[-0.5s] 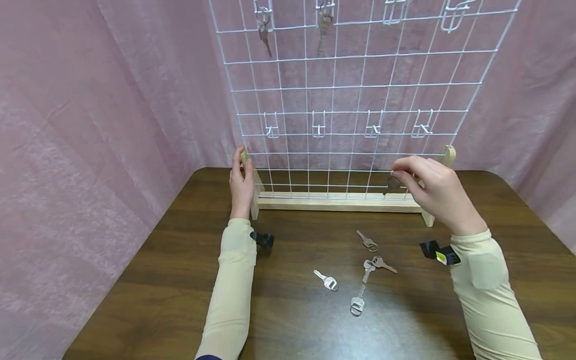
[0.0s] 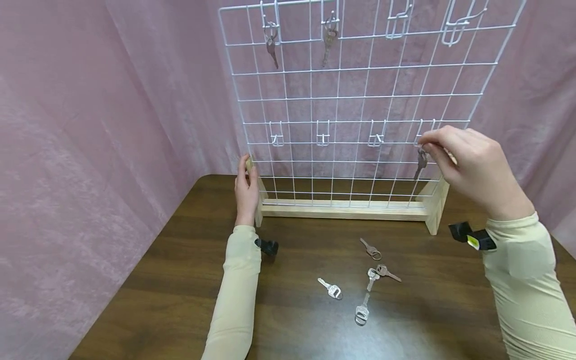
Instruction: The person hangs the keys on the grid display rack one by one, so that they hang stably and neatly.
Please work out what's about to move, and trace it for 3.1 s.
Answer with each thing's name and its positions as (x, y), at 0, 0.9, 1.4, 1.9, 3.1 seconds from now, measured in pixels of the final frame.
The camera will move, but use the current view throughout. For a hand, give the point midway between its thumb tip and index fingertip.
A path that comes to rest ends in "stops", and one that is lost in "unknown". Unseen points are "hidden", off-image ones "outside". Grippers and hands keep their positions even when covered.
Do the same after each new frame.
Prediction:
metal key with ring: (420, 162) (423, 76) (415, 53) (407, 34) (399, 41)
right hand: (416, 143) (428, 44) unknown

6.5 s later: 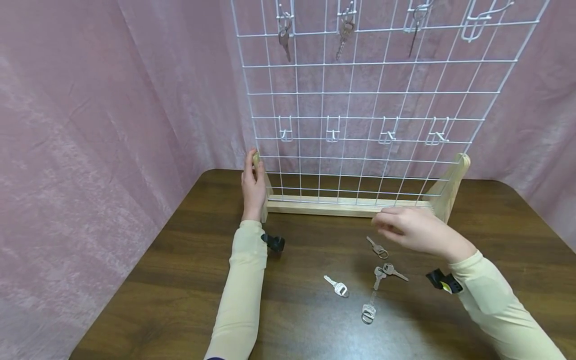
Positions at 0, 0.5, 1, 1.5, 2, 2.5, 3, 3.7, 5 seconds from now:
metal key with ring: (377, 248) (377, 248) (377, 248) (378, 248) (377, 248) (377, 250) (377, 250) (394, 241) (411, 204)
right hand: (372, 229) (371, 244) (380, 252) (382, 253) (381, 255) (381, 254) (380, 254) (386, 231) (408, 197)

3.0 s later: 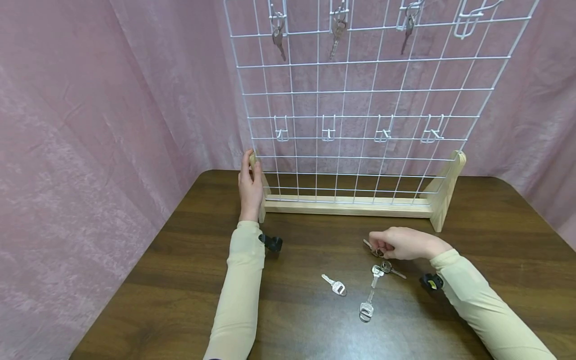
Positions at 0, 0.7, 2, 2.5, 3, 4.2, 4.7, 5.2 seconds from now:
metal key with ring: (373, 248) (390, 239) (404, 202) (423, 189) (454, 143) (489, 31) (482, 33) (469, 40)
right hand: (378, 252) (383, 229) (404, 195) (423, 177) (457, 131) (499, 2) (492, 4) (478, 13)

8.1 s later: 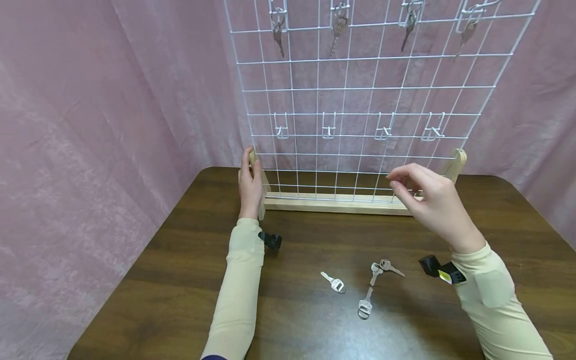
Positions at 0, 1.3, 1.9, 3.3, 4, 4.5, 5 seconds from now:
right hand: (387, 183) (327, 281) (336, 285) (338, 285) (338, 283) stops

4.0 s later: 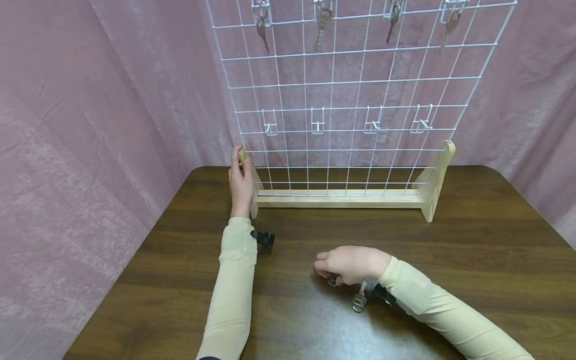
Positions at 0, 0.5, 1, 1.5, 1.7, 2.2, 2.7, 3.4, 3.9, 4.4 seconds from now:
silver key with ring: (331, 277) (323, 274) (327, 276) (325, 275) (325, 275) (330, 263) (346, 226) (367, 202) (372, 199) (355, 183)
right hand: (332, 279) (328, 275) (329, 276) (327, 277) (327, 276) (329, 261) (341, 220) (362, 195) (364, 189) (349, 170)

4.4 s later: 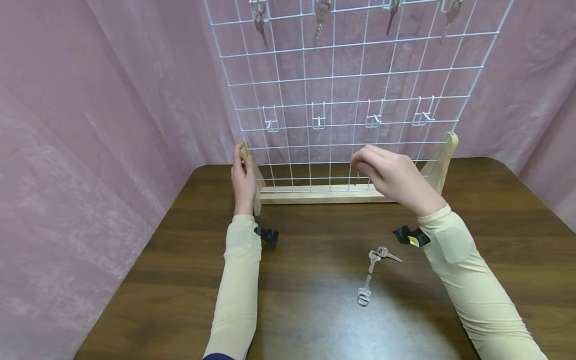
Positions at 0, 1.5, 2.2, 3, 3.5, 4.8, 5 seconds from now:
silver key with ring: (357, 177) (277, 142) (272, 139) stops
right hand: (351, 164) (266, 128) (265, 128) (266, 125) (284, 152) (344, 279) (355, 282)

